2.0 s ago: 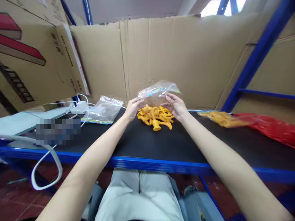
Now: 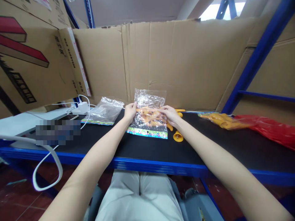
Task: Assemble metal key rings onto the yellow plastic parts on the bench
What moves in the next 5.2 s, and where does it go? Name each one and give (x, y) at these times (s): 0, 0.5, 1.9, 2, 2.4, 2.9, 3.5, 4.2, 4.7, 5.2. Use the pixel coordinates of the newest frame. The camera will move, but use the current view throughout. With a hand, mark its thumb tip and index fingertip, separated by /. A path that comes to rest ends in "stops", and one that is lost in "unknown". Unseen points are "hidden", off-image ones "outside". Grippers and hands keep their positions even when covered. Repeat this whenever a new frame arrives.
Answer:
clear plastic bag with colorful header: (149, 114) (158, 108) (149, 118) (147, 120) (147, 121) (149, 119) (157, 97) (162, 103) (148, 100) (104, 109)
left hand: (137, 102)/(137, 109) (152, 112)/(147, 115) (141, 104)/(138, 108) (140, 104)/(137, 109) (135, 104)/(135, 108) (134, 100)/(136, 104) (149, 112)/(150, 117) (142, 113)/(141, 98) (141, 109)/(152, 101) (107, 117)/(111, 110)
right hand: (158, 111)/(163, 109) (169, 103)/(173, 103) (162, 108)/(165, 110) (160, 110)/(165, 112) (158, 113)/(165, 114) (164, 104)/(165, 108) (173, 104)/(172, 105) (184, 102)/(180, 104) (184, 98)/(178, 101) (163, 106)/(164, 109)

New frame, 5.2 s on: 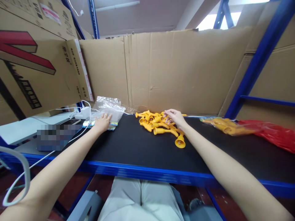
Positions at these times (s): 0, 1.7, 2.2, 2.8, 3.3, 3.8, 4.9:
clear plastic bag with colorful header: (225, 126) (225, 126) (225, 126) (215, 124) (195, 104) (157, 108) (168, 106)
bunch of yellow plastic horn parts: (228, 127) (228, 127) (228, 127) (213, 124) (194, 104) (156, 110) (167, 110)
right hand: (164, 111)/(166, 114) (175, 122)/(175, 127) (206, 118)/(207, 118) (219, 128)/(219, 123) (204, 107)/(205, 105) (162, 110)/(160, 109) (178, 93)/(175, 96)

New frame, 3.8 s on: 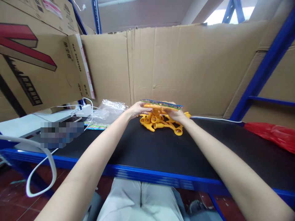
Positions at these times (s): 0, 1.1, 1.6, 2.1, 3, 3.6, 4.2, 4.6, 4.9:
clear plastic bag with colorful header: (161, 108) (174, 105) (169, 98) (162, 84) (159, 113) (159, 112) (154, 113) (147, 111) (156, 102)
bunch of yellow plastic horn parts: (160, 110) (171, 110) (168, 111) (169, 127) stops
left hand: (153, 110)/(155, 104) (161, 100)/(167, 99) (154, 90)/(156, 89) (136, 70)/(142, 72) (149, 111)/(148, 113) (146, 108)/(144, 114) unknown
right hand: (165, 109)/(163, 108) (182, 92)/(179, 95) (175, 79)/(175, 81) (173, 61)/(168, 63) (171, 106)/(171, 110) (174, 103)/(172, 108) (168, 106)/(165, 108) (164, 110)/(165, 115) (171, 106)/(171, 111)

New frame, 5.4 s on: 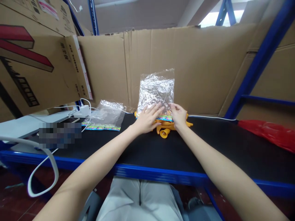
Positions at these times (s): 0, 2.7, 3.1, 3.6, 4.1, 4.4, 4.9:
clear plastic bag with colorful header: (156, 96) (96, 113) (99, 116) stops
yellow plastic horn part: hidden hidden hidden (163, 113) (158, 106) (156, 109) (156, 112)
left hand: (157, 120)/(162, 108) (113, 120)/(114, 119) (142, 114)/(142, 114) (150, 117)/(152, 113) (148, 115)/(148, 105) (147, 113)/(147, 108) (146, 114)/(146, 109)
right hand: (171, 103)/(169, 104) (162, 121)/(160, 121) (162, 119)/(162, 116) (167, 113)/(166, 108) (166, 107)/(166, 105) (164, 110)/(162, 108) (162, 108)/(163, 114)

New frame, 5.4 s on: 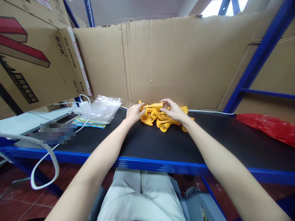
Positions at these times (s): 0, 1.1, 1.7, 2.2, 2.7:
small yellow plastic piece: (140, 104) (143, 106) (126, 107) stops
left hand: (145, 109)/(145, 104) (147, 112)/(147, 106) (128, 112)/(130, 109) (134, 117)/(133, 114) (128, 114)/(128, 114)

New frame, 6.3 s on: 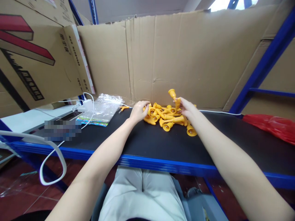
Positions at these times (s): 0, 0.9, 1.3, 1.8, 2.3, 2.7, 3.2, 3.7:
yellow plastic horn part: hidden (161, 103) (158, 101) (157, 103) (158, 105) (159, 110) (157, 110) (156, 109)
small yellow plastic piece: hidden hidden hidden (143, 98) (145, 99) (152, 102) (149, 105) (150, 107)
left hand: (148, 106)/(151, 104) (152, 110)/(149, 106) (150, 107)/(148, 93) (147, 106)/(148, 94) (148, 107)/(150, 97) (150, 110)/(155, 104) (151, 112)/(153, 107) (152, 112)/(151, 110)

